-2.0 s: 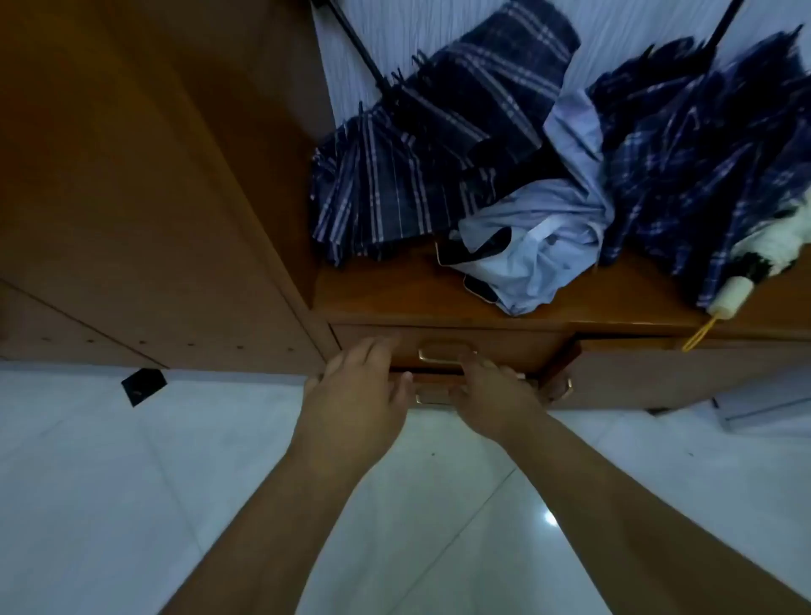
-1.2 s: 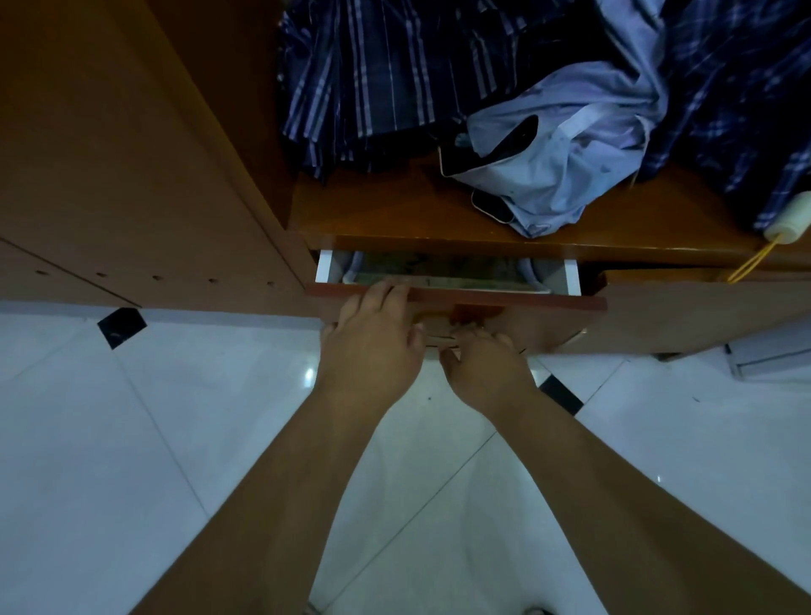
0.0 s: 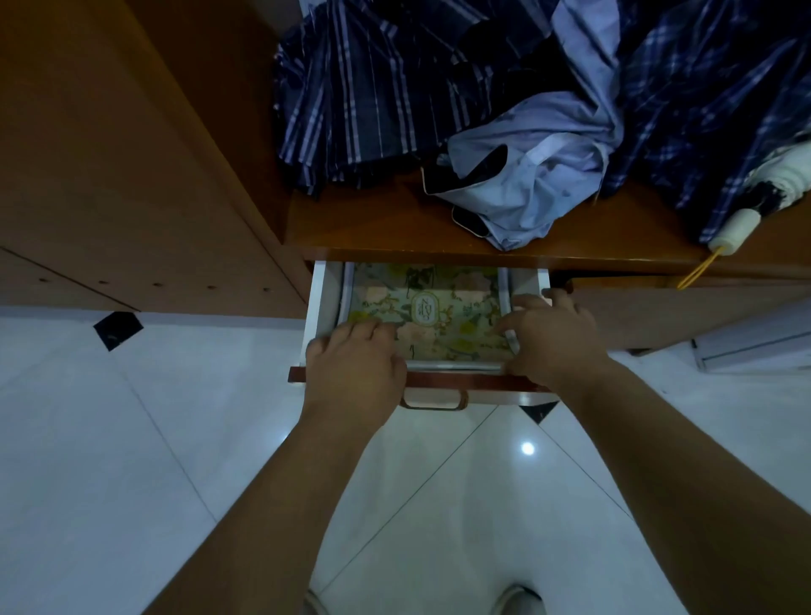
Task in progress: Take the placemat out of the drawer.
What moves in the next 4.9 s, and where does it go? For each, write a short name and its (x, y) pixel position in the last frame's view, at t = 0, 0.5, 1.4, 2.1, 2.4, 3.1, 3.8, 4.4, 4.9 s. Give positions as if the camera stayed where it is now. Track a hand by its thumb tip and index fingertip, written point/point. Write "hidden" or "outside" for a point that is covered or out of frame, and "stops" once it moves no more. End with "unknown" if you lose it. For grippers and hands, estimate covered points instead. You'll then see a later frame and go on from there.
green and yellow floral placemat: (426, 309) (426, 301) (453, 277) (463, 189) (592, 14) outside outside (730, 148) (755, 95)
wildflower placemat printed BEAUTIFUL: hidden hidden hidden (455, 263) (521, 193) (591, 173) (709, 294) (677, 264) (700, 218)
blue floral placemat with lettered border: hidden hidden (455, 315) (455, 315) (455, 315) (455, 315) (470, 320) (493, 303) (513, 288)
left hand: (393, 349)/(392, 323) (417, 343)/(406, 311) (398, 301)/(397, 282) (408, 264)/(363, 200) (393, 331)/(386, 307) (413, 371)/(410, 376) (490, 376)/(474, 383) unknown
right hand: (501, 362)/(490, 324) (492, 349)/(482, 337) (498, 334)/(511, 307) (526, 264)/(541, 258) (655, 199)/(684, 199) (739, 197)/(761, 190) outside (806, 311)/outside outside

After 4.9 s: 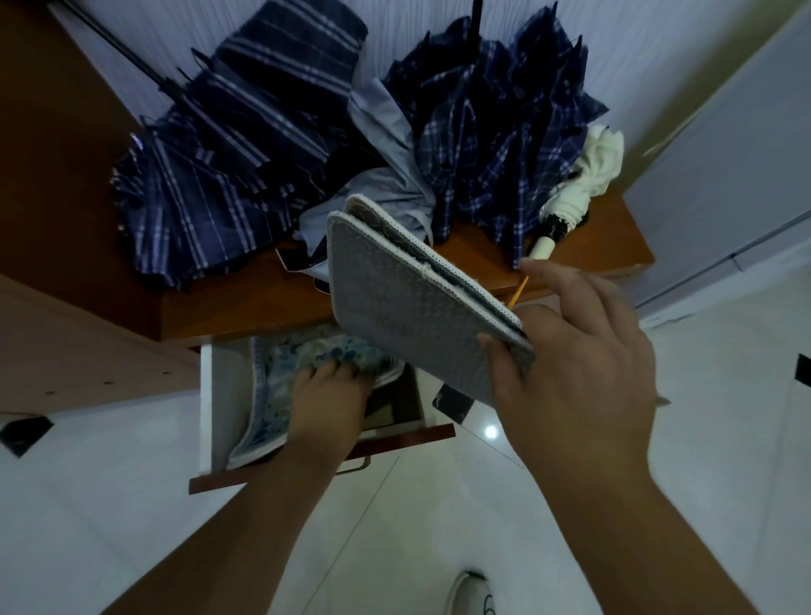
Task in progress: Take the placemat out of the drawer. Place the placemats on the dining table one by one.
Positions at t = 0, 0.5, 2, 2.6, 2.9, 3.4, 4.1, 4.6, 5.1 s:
green and yellow floral placemat: (412, 243) (274, 89) hidden hidden hidden hidden hidden hidden hidden
wildflower placemat printed BEAUTIFUL: (424, 311) (288, 189) hidden hidden hidden hidden hidden hidden hidden
left hand: (361, 398)/(363, 384) (305, 320)/(301, 297) unknown
right hand: (491, 341)/(501, 328) (417, 243)/(435, 218) unknown

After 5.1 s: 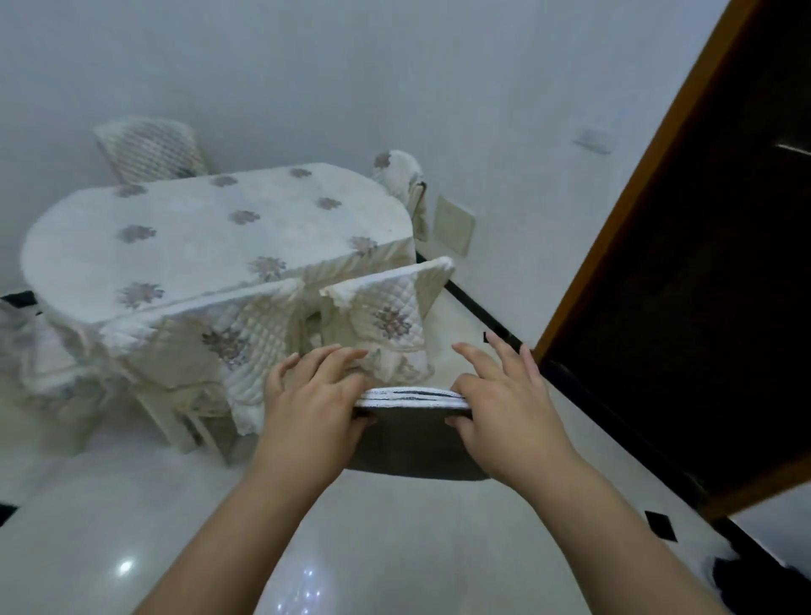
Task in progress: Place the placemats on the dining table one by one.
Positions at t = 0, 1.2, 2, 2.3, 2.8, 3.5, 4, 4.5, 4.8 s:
green and yellow floral placemat: hidden hidden hidden hidden (232, 200) (235, 218) (243, 216) (303, 204) (328, 204)
blue floral placemat with lettered border: (412, 441) (252, 211) (207, 171) (214, 159) (242, 222) hidden hidden hidden hidden
left hand: (370, 429)/(369, 401) (218, 194)/(210, 181) (180, 154)/(179, 146) (187, 144)/(186, 135) (213, 212)/(214, 201) (211, 230)/(194, 235) (213, 220)/(208, 225) (272, 212)/(268, 219) (301, 212)/(295, 219)
right hand: (443, 412)/(447, 396) (267, 181)/(264, 174) (220, 153)/(223, 150) (225, 142)/(226, 139) (244, 207)/(242, 204) (270, 225)/(281, 222) (281, 209)/(284, 210) (343, 198)/(347, 200) (366, 199)/(370, 200)

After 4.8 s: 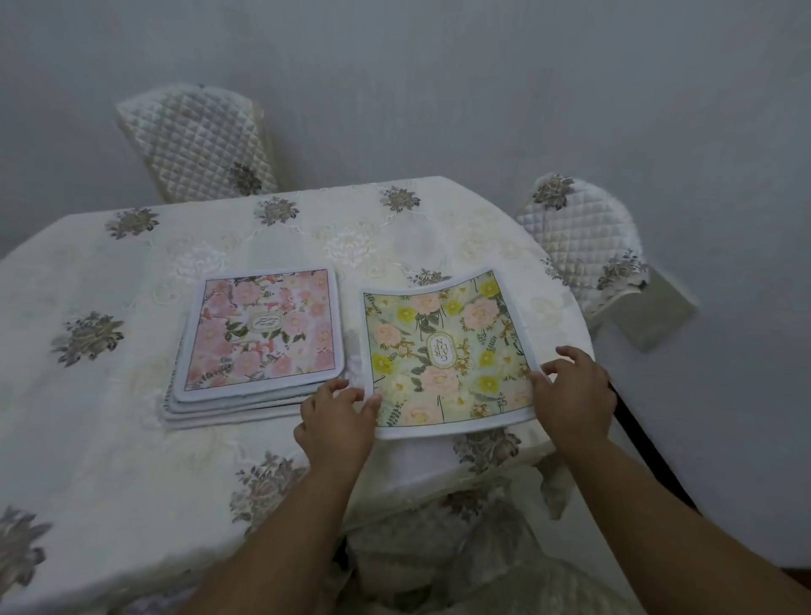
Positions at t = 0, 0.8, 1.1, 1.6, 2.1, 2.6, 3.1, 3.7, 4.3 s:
left hand: (376, 393)/(363, 394) (405, 415)/(385, 410) (414, 444)/(413, 403) (417, 421)/(396, 392) (430, 325)/(410, 307) (407, 318)/(383, 301) (290, 389)/(272, 360) (186, 404)/(172, 408) (188, 344)/(192, 361)
right hand: (536, 374)/(544, 374) (529, 382)/(535, 377) (510, 402)/(506, 372) (538, 399)/(537, 375) (462, 314)/(463, 295) (476, 306)/(487, 286) (379, 366)/(386, 351) (296, 391)/(315, 371) (277, 382)/(282, 349)

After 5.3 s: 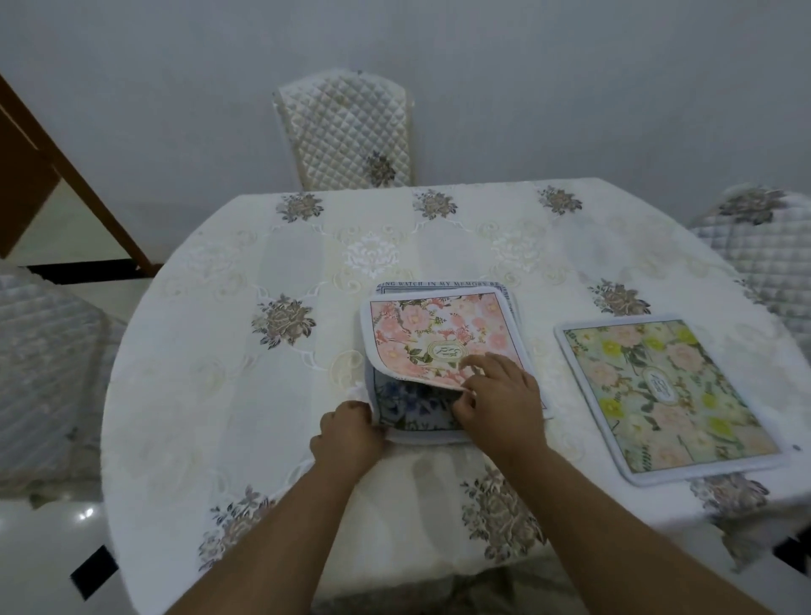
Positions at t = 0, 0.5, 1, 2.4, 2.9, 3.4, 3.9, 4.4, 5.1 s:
pink floral placemat: (444, 345) (416, 394) (306, 438) (401, 376) (383, 404) (358, 452) (366, 441) stops
wildflower placemat printed BEAUTIFUL: (412, 406) (455, 321) (449, 351) (465, 287) (467, 298) stops
blue floral placemat with lettered border: (437, 289) (437, 289) (440, 288) (461, 242) stops
left hand: (386, 429)/(375, 429) (342, 401)/(344, 407) (205, 469)/(204, 468) (331, 392)/(328, 393) (304, 428)/(310, 424) (265, 479)/(250, 500) (279, 482)/(262, 494) (366, 515)/(358, 464) (354, 427)/(339, 385)
right hand: (470, 399)/(467, 396) (408, 468)/(406, 461) (469, 412)/(518, 405) (515, 299)/(530, 283) (457, 410)/(474, 404) (440, 455)/(455, 448) (449, 452)/(454, 445) (380, 503)/(388, 456) (403, 403)/(420, 367)

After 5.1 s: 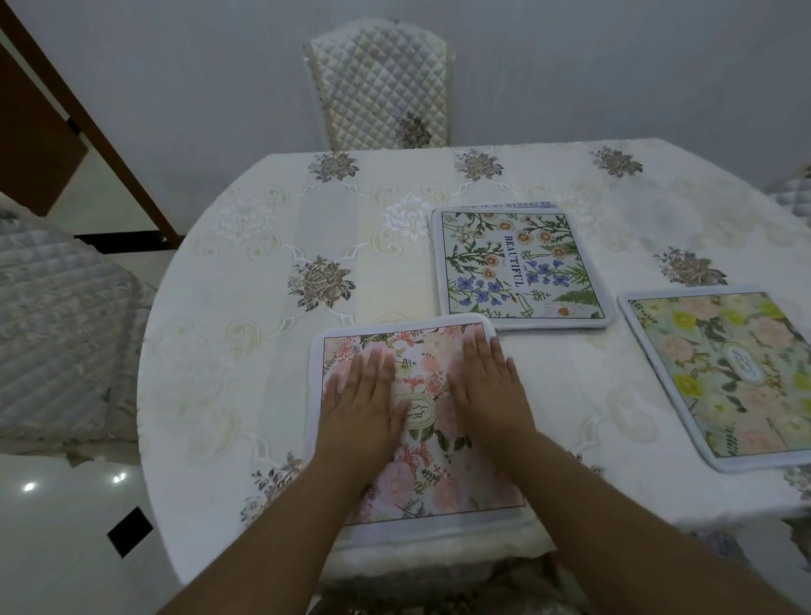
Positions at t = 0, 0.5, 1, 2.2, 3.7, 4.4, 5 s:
wildflower placemat printed BEAUTIFUL: (518, 264) (517, 263) (513, 248) (513, 248) (513, 248) (512, 251) (477, 239)
left hand: (404, 393)/(386, 348) (418, 373)/(403, 333) (415, 382)/(403, 342) (272, 501)/(266, 432) (272, 257)/(296, 232) (376, 241)/(394, 227) (374, 198)/(379, 215)
right hand: (454, 371)/(472, 333) (511, 334)/(513, 308) (474, 343)/(475, 302) (375, 485)/(402, 432) (361, 287)/(406, 285) (435, 292)/(456, 284) (400, 221)/(401, 223)

